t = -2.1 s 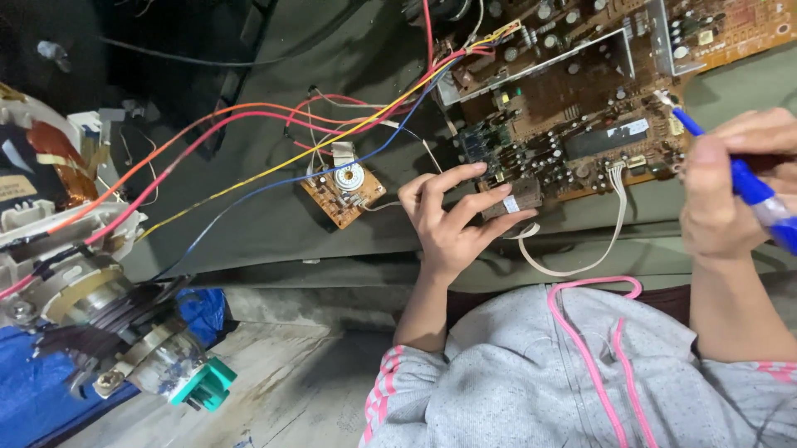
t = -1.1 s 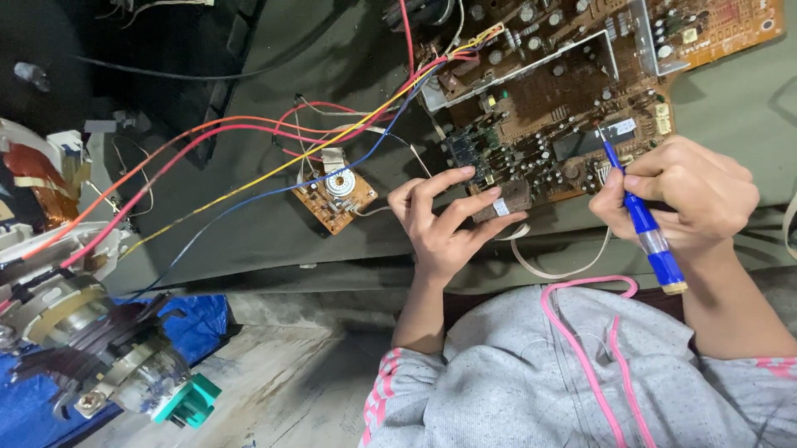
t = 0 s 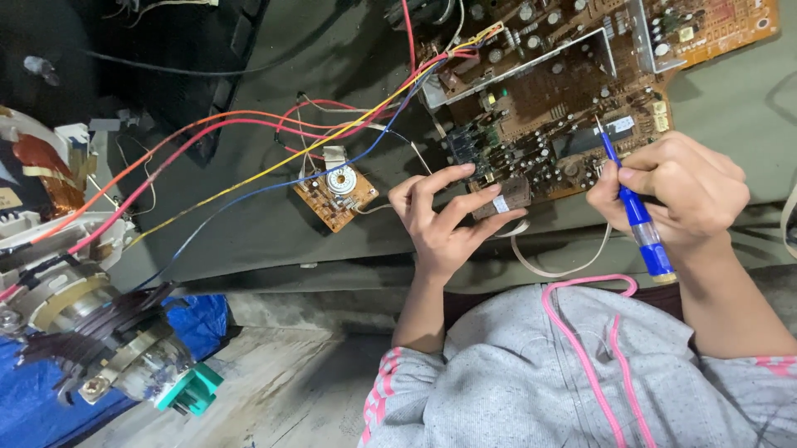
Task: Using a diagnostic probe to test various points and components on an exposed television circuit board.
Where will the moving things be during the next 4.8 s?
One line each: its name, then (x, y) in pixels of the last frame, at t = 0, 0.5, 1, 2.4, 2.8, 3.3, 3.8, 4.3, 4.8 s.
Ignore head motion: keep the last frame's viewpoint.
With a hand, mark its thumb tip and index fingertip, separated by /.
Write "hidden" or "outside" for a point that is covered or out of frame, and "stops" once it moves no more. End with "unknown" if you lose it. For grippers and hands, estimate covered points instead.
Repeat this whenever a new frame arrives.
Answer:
blue tester screwdriver probe: (634, 207) (633, 204) (633, 213) (628, 207) (617, 205) (622, 212) (623, 211) (634, 210) (656, 187)
right hand: (613, 157)/(636, 184) (611, 151)/(635, 181) (616, 162)/(636, 191) (615, 156)/(638, 189) (606, 154)/(632, 189) (617, 162)/(638, 192) (617, 159)/(643, 196) (619, 158)/(644, 189) (621, 142)/(651, 160)

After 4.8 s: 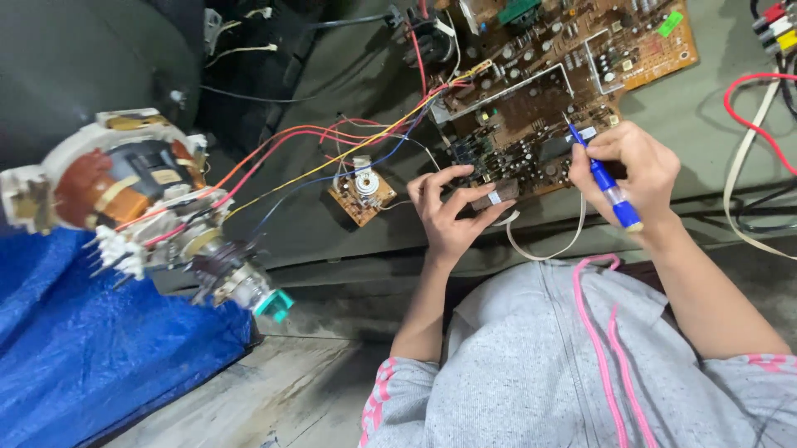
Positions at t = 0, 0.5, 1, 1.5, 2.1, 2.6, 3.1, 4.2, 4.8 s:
blue tester screwdriver probe: (603, 177) (619, 167) (606, 168) (620, 157) (613, 166) (611, 166) (611, 162) (598, 121) (633, 100)
left hand: (510, 200)/(489, 189) (508, 200)/(487, 189) (504, 202)/(482, 192) (482, 180)/(485, 177) (474, 164)/(478, 176) (474, 162)/(476, 179) (475, 161)/(477, 179) (463, 120)/(436, 97) (430, 111)/(411, 92)
right hand: (576, 145)/(598, 157) (591, 129)/(613, 143) (579, 134)/(604, 146) (599, 115)/(615, 136) (602, 126)/(610, 148) (595, 128)/(614, 151) (596, 125)/(611, 146) (554, 105)/(583, 81) (603, 72)/(600, 70)

